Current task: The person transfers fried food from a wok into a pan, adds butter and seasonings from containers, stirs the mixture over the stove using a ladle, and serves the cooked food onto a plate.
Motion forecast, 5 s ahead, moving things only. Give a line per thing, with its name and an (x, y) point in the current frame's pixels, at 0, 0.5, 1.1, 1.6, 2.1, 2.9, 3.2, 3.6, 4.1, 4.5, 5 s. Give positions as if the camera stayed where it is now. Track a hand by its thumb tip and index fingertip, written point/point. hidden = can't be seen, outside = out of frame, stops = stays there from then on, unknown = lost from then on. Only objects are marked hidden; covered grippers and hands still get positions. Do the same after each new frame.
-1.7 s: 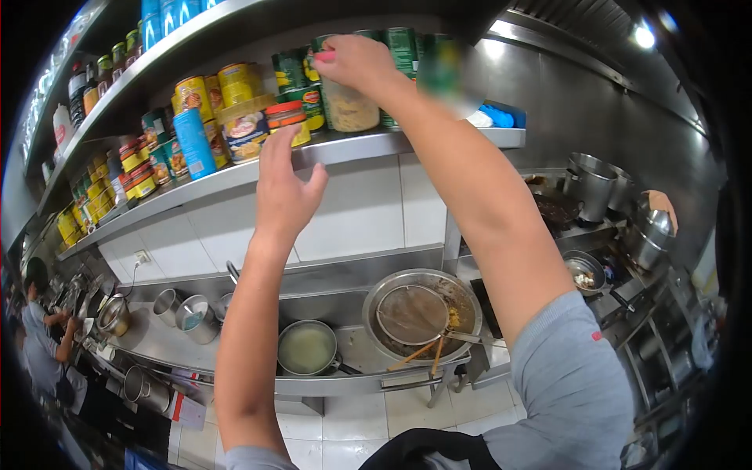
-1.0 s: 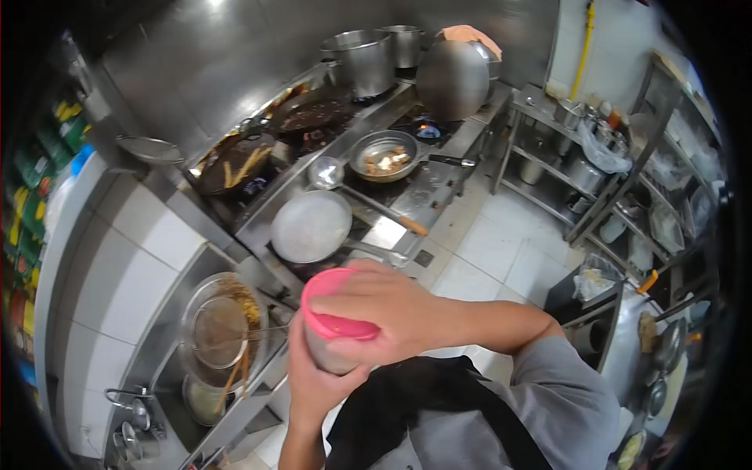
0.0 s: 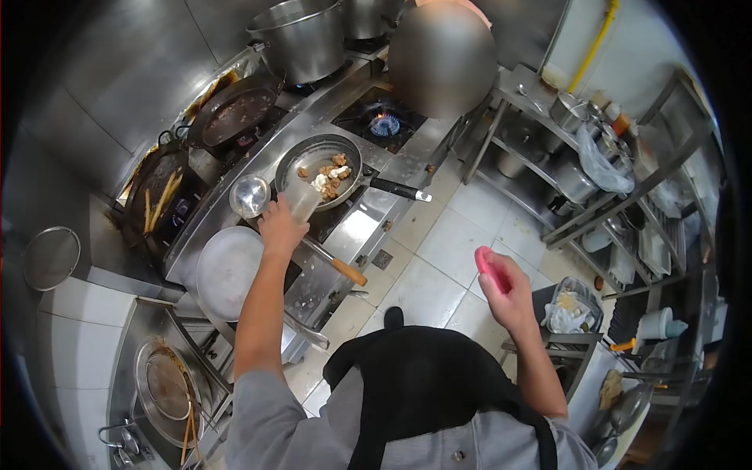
clear plastic container: (300, 200) (303, 194) (313, 186) (318, 186) (303, 305) (594, 414) (592, 413) (602, 411) stops
pink lid: (490, 269) (473, 201) (484, 148) (428, 140) (525, 278) (576, 403) (583, 409) (588, 405) stops
long-handled mesh strainer: (167, 385) (167, 385) (167, 385) (167, 385) (167, 385) (167, 385) (167, 385) (167, 385) (167, 385) (117, 380) (131, 196)
left hand: (304, 226)/(277, 195) (304, 218)/(279, 187) (322, 214)/(293, 188) (336, 198)/(296, 195) (357, 303)/(275, 314) (585, 410)/(603, 411) (580, 399)/(590, 407) (530, 378)/(527, 389) (593, 323)/(591, 319) (639, 386)/(632, 389) outside
right hand: (480, 281)/(488, 259) (467, 207)/(468, 189) (485, 152)/(479, 139) (429, 129)/(418, 135) (310, 261)/(299, 292) (487, 387)/(484, 379) (458, 342)/(456, 333) (392, 400)/(394, 395) (193, 422)/(192, 424) (180, 405)/(184, 405) (206, 189)/(209, 195)

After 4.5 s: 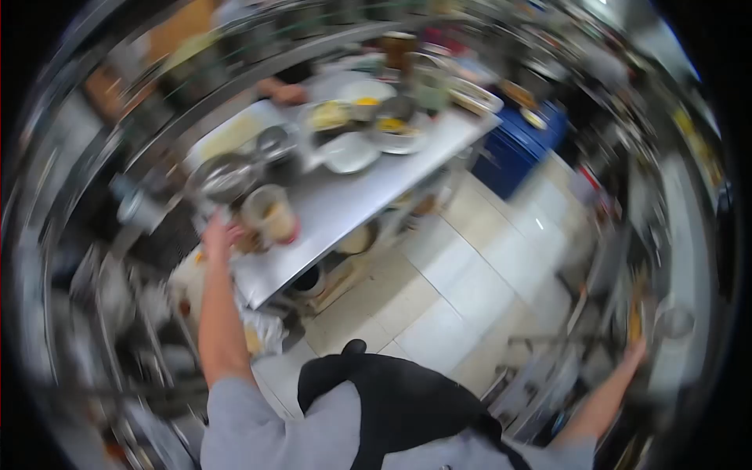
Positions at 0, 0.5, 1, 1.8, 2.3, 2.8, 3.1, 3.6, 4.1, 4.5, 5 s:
long-handled mesh strainer: (673, 323) (646, 456) hidden (620, 463) (619, 469) outside hidden hidden (659, 378) (559, 220) (282, 110)
steel mixing bowl: (223, 179) hidden hidden (522, 198) (607, 356) (613, 460) outside (639, 467) (632, 394) (515, 250) (270, 155)
fried spring rolls: (623, 459) (623, 459) (623, 459) (628, 456) (626, 464) (629, 469) hidden hidden (623, 389) (516, 258) (279, 161)
left hand: (216, 211)/(225, 212) (439, 233)/(435, 230) (509, 261)/(502, 258) (543, 279)/(536, 281) (612, 344)/(606, 347) (622, 439)/(614, 438) (629, 456)/(623, 458) (646, 451)/(637, 456) (627, 376)/(617, 383) (477, 254)/(475, 258) (235, 175)/(247, 183)
right hand: (642, 327)/(638, 325) outside unknown

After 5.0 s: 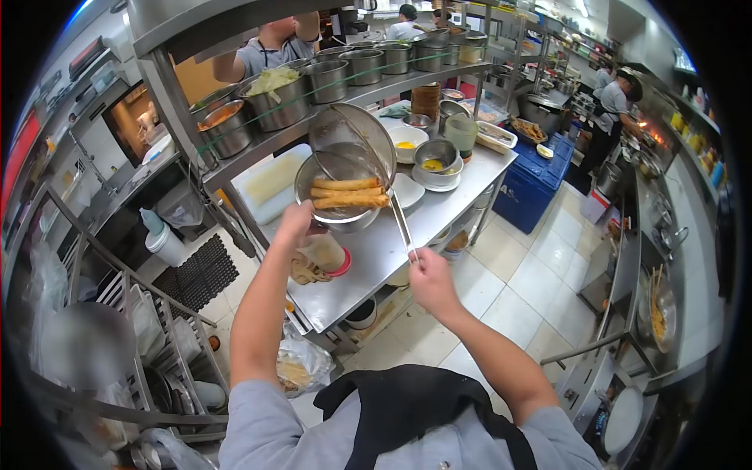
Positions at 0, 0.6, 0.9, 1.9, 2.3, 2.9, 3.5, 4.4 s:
long-handled mesh strainer: (351, 148) (369, 155) (397, 147) (664, 311) (663, 314) stops
steel mixing bowl: (340, 188) (349, 182) (366, 174) (286, 186) (275, 203) hidden hidden hidden
fried spring rolls: (349, 194) (353, 200) (365, 191) (284, 189) (281, 202) hidden hidden hidden
wooden-handled ladle: (574, 463) (574, 463) (574, 463) (574, 463) (574, 463) (574, 463) (575, 465) outside
left hand: (313, 203)/(322, 212) (319, 196)/(325, 203) (332, 184)/(336, 190) (282, 205)/(290, 211) (264, 217)/(266, 221) (465, 229)/(460, 219) (551, 461)/(548, 453) outside
right hand: (416, 267)/(412, 260) (408, 259)/(405, 256) (420, 244)/(415, 245) (666, 302)/(657, 294) (529, 345)/(526, 345) outside outside outside

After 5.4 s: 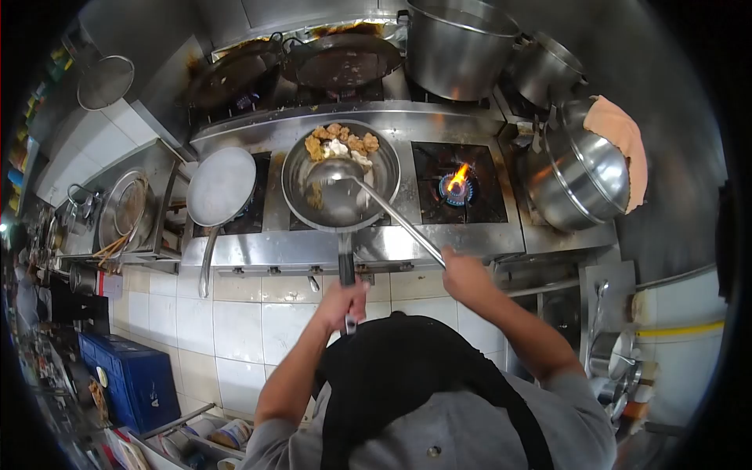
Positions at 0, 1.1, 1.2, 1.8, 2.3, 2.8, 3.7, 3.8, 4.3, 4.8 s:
wooden-handled ladle: (394, 214) (403, 204) (397, 220) (384, 228) (396, 209) (402, 238) (422, 206) (420, 194) (401, 204) (406, 211)
black-handled frying pan: (341, 175) (349, 195) (349, 195) (345, 194) (343, 195) (338, 188) (352, 181) (351, 184) (352, 174) (348, 191)
left hand: (367, 286)/(357, 293) (366, 292)/(357, 294) (365, 291)/(355, 294) (355, 290)/(345, 293) (354, 288)/(346, 291) (347, 275)/(337, 278) (365, 288)/(355, 288) (365, 295)/(353, 298) (372, 283)/(361, 287) (369, 301)/(359, 302)
right hand: (454, 270)/(451, 260) (450, 281)/(451, 268) (439, 272)/(438, 260) (434, 269)/(430, 260) (448, 258)/(446, 249) (468, 288)/(465, 278) (475, 257)/(470, 244) (475, 249)/(470, 237) (449, 259)/(448, 249) (457, 268)/(457, 258)

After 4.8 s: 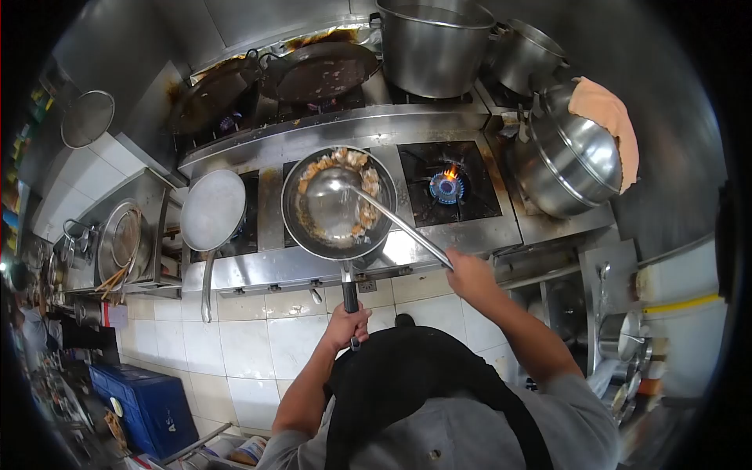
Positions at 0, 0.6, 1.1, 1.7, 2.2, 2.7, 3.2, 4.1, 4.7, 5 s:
wooden-handled ladle: (396, 220) (418, 244) (417, 215) (411, 242) (409, 231) (414, 232) (400, 227) (438, 276) (454, 326) (442, 314)
black-handled frying pan: (338, 202) (344, 195) (346, 202) (328, 199) (336, 198) (338, 199) (336, 187) (346, 197) (336, 258) (320, 293)
left hand: (369, 311)/(359, 313) (368, 293)/(357, 298) (369, 300)/(358, 302) (361, 284)/(354, 288) (366, 300)/(356, 302) (365, 303)/(355, 304) (351, 272)/(341, 280) (340, 275)/(336, 274) (352, 367)/(344, 369) (362, 394)/(355, 396)
right hand: (454, 270)/(453, 260) (478, 291)/(477, 283) (467, 266)/(468, 258) (477, 286)/(473, 279) (468, 274)/(466, 267) (470, 278)/(471, 269) (452, 262)/(448, 254) (455, 341)/(460, 340) (455, 349)/(456, 349) (442, 332)/(443, 332)

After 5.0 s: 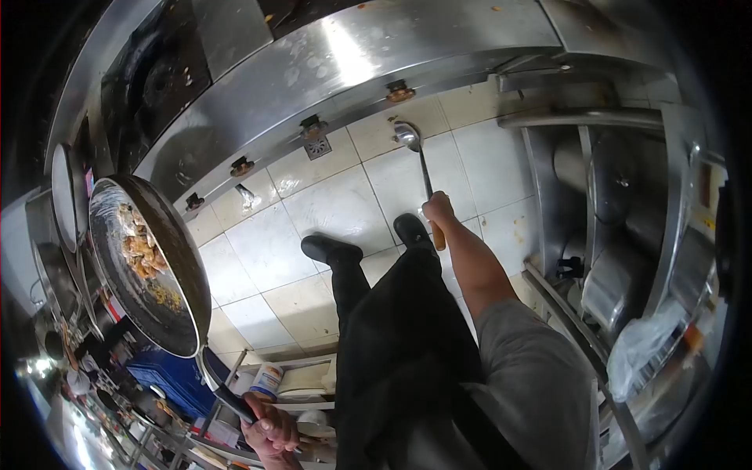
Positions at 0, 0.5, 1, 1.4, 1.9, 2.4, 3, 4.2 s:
wooden-handled ladle: (425, 176) (322, 233) (188, 409) (157, 428) (166, 421) (166, 408) (175, 420) (183, 439)
black-handled frying pan: (148, 266) (161, 355) (182, 436) (187, 442) (172, 441) (173, 425) (181, 430) (182, 436)
fried food piece: (396, 139) (264, 225) (169, 380) (145, 396) hidden hidden hidden hidden
left hand: (263, 418)/(257, 417) (278, 467)/(274, 462) (255, 458)/(257, 460) (245, 458)/(249, 460) (219, 451)/(225, 454) (223, 432)/(230, 437) (227, 436)/(234, 440) (229, 442)/(235, 445)
right hand: (428, 205)/(431, 205) (355, 256)/(355, 251) (237, 440)/(235, 436) (192, 452)/(188, 452) (162, 434)/(157, 429) (167, 409)/(158, 405) (159, 416)/(153, 414) (183, 447)/(179, 441)

